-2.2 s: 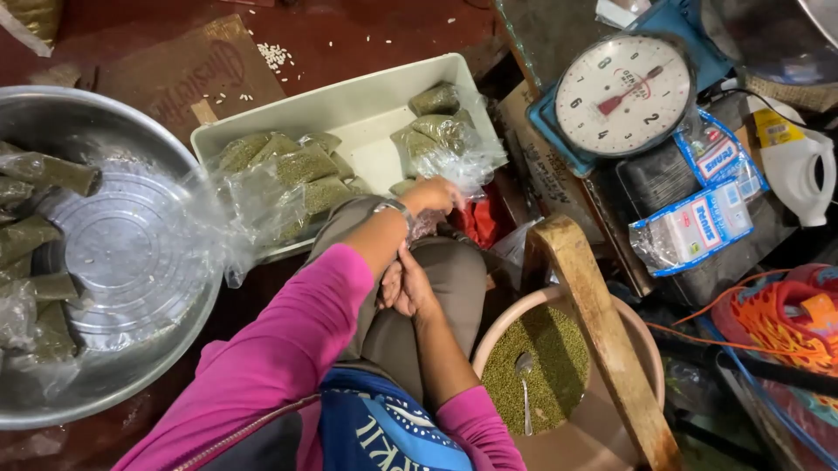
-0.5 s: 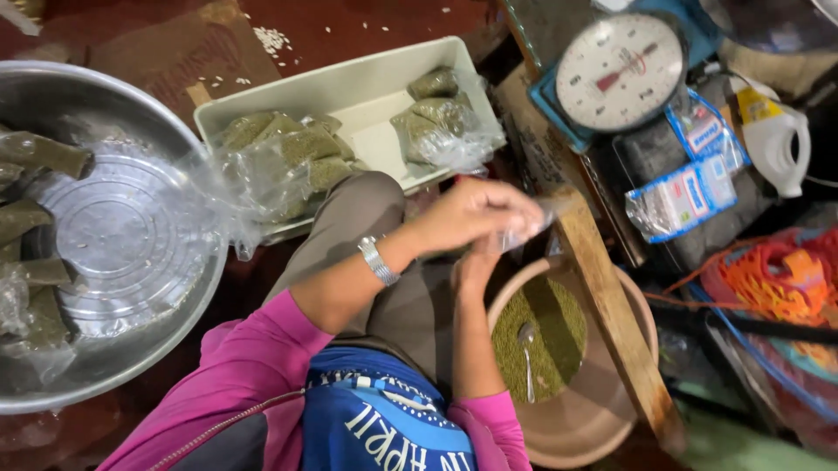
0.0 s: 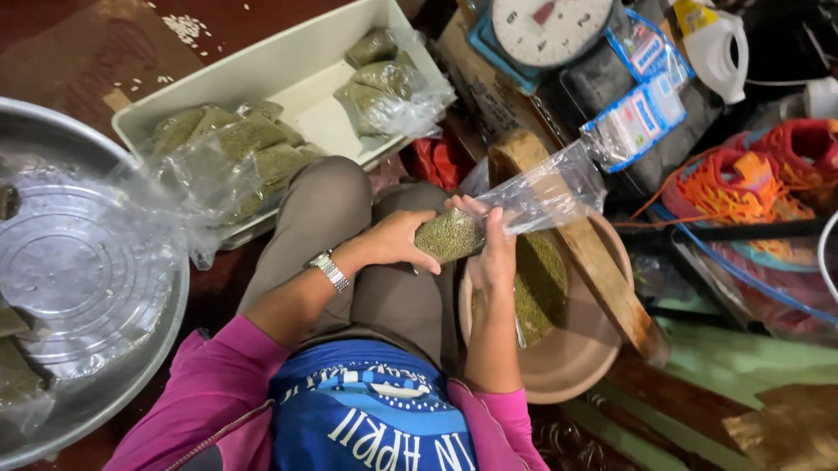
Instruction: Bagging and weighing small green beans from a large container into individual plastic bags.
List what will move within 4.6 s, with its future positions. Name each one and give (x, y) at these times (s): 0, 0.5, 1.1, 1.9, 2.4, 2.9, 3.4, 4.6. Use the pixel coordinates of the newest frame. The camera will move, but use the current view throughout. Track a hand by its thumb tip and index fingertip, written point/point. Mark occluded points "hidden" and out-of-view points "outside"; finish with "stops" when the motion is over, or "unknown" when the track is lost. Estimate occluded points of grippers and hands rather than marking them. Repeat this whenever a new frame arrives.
clear plastic bag of green beans: (452, 234) (462, 257) (559, 288) (570, 292) outside outside outside outside
left hand: (441, 278)/(440, 221) (465, 292)/(465, 261) (462, 270)/(464, 280) (455, 176)/(462, 191) (466, 93)/(476, 105) (480, 64)/(493, 77) stops
right hand: (504, 211)/(469, 197) (521, 223)/(487, 211) (656, 290)/(622, 253) (588, 317)/(590, 301) outside outside outside outside

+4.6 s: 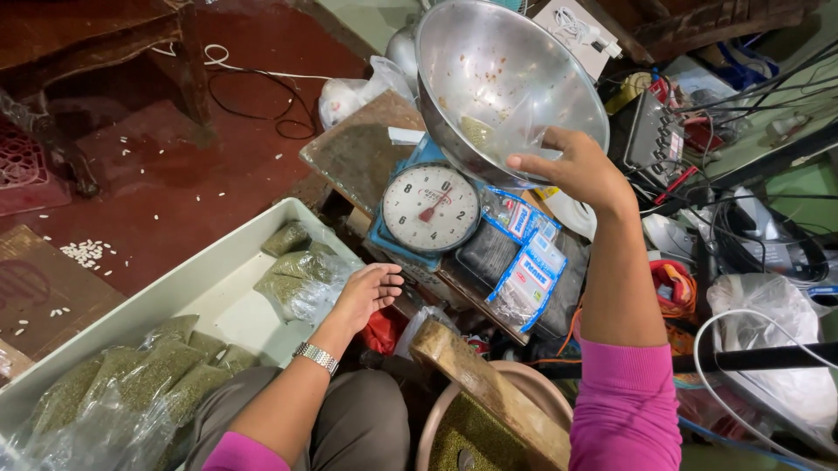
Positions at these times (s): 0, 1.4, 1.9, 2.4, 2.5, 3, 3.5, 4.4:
clear plastic bag of green beans: (484, 136) (542, 422) outside outside outside outside outside outside
left hand: (384, 270)/(398, 269) (521, 428)/(497, 315) outside/(570, 460) outside outside outside outside outside
right hand: (503, 161)/(525, 148) (681, 344)/(625, 343) outside (588, 470)/(570, 446) (553, 454)/(538, 442) (484, 441)/(471, 426) (487, 448)/(462, 448) (491, 450)/(491, 454)

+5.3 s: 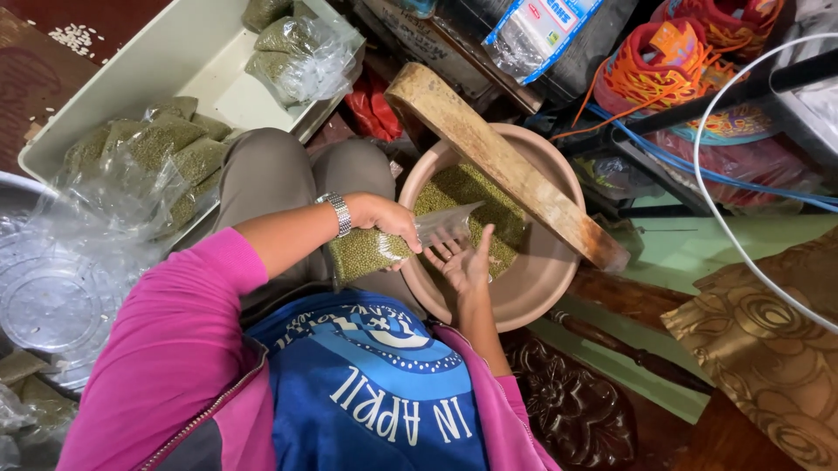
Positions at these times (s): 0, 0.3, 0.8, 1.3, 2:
clear plastic bag of green beans: (372, 249) (370, 251) (367, 251) (381, 246) (397, 233)
left hand: (421, 258)/(409, 259) (420, 259)/(409, 261) (418, 262)/(407, 261) (423, 259)/(410, 246) (423, 227)/(418, 230)
right hand: (498, 224)/(452, 225) (468, 226)/(465, 224) (466, 223)/(465, 220) (493, 218)/(488, 212) (519, 228)/(518, 229)

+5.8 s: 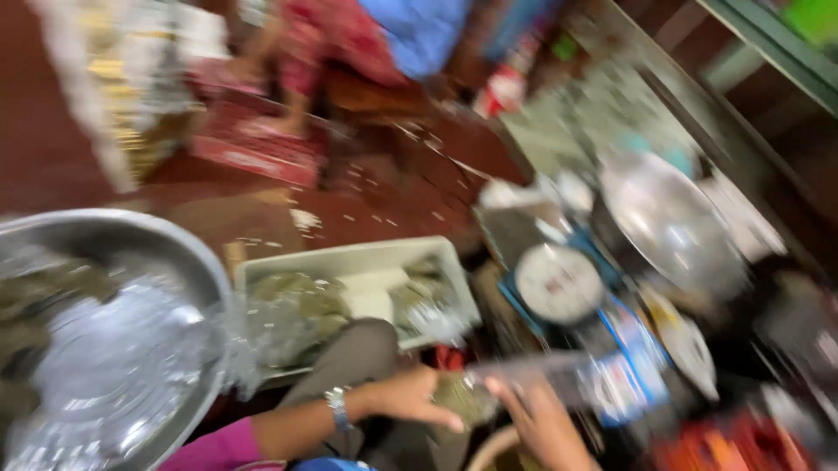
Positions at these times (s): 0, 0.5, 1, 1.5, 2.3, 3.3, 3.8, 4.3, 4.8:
clear plastic bag of green beans: (463, 396) (568, 351) (732, 232) (692, 227) (636, 235) (633, 230) (703, 208) (613, 362) (544, 465)
left hand: (457, 431)/(471, 401) (424, 387)/(433, 376) (423, 383)/(423, 385) (426, 382)/(432, 376) (431, 382)/(436, 376) (432, 383)/(434, 379) (441, 378)/(443, 378) (560, 419)/(565, 331) outside
right hand: (494, 389)/(491, 384) (629, 336)/(597, 338) outside/(801, 220) (766, 194)/(748, 207) (655, 241)/(642, 254) (650, 244)/(662, 229) (805, 175)/(778, 174) (742, 330)/(680, 321) (609, 423)/(584, 418)

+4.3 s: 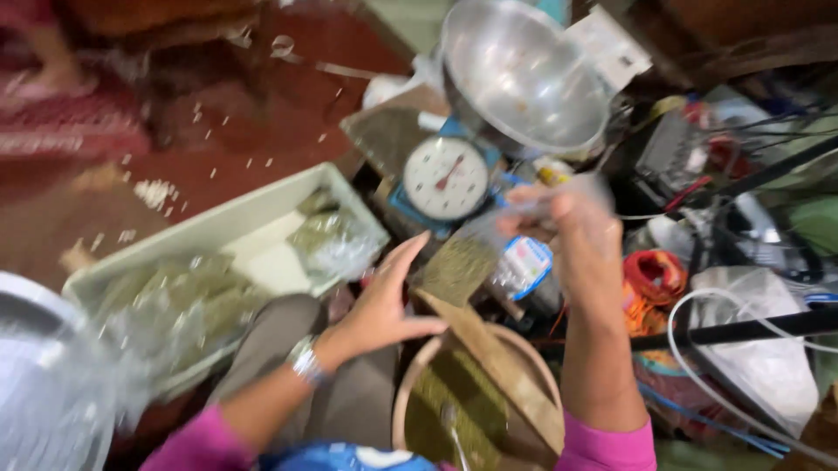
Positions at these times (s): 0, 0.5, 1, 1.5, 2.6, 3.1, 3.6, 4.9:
clear plastic bag of green beans: (458, 268) (434, 378) (361, 403) (357, 413) (359, 419) (361, 420) (363, 420) (365, 434)
left hand: (440, 330)/(426, 240) (458, 399)/(459, 372) (412, 420)/(400, 399) (402, 408)/(399, 411) (405, 429)/(393, 440) unknown
right hand: (569, 195)/(520, 198) (479, 321)/(461, 321) (471, 388)/(458, 388) (440, 409)/(420, 406) unknown

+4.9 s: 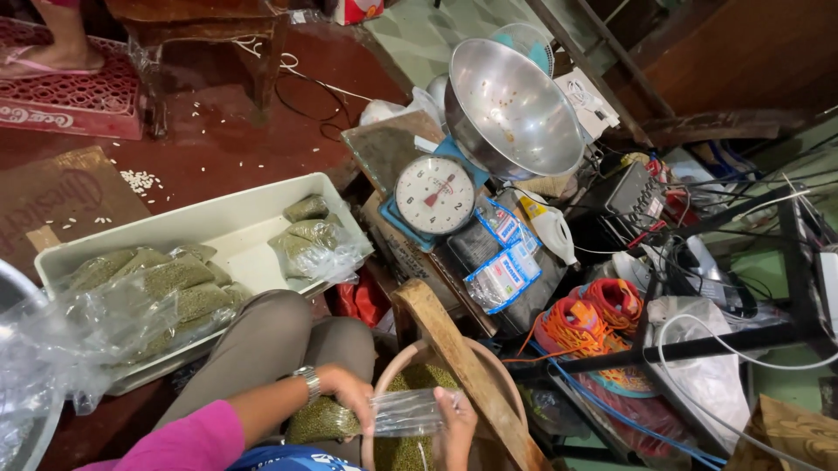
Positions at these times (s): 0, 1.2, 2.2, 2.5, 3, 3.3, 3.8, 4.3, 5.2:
clear plastic bag of green beans: (327, 419) (387, 418) (415, 339) (430, 279) (530, 92) (511, 106) (486, 116) stops
left hand: (369, 431)/(367, 429) (367, 444)/(378, 416) (408, 366)/(413, 344) (405, 309)/(414, 290) (383, 248)/(392, 252) (386, 250)/(394, 253) (393, 254)/(400, 258) (394, 258)/(401, 262) (397, 273)/(404, 270)
right hand: (437, 391)/(436, 397) (448, 447)/(442, 378) (440, 334)/(425, 318) (474, 264)/(454, 270) (608, 66)/(584, 74) (538, 86)/(533, 93) (490, 120)/(491, 146) (505, 133)/(513, 119) (506, 144)/(509, 131)

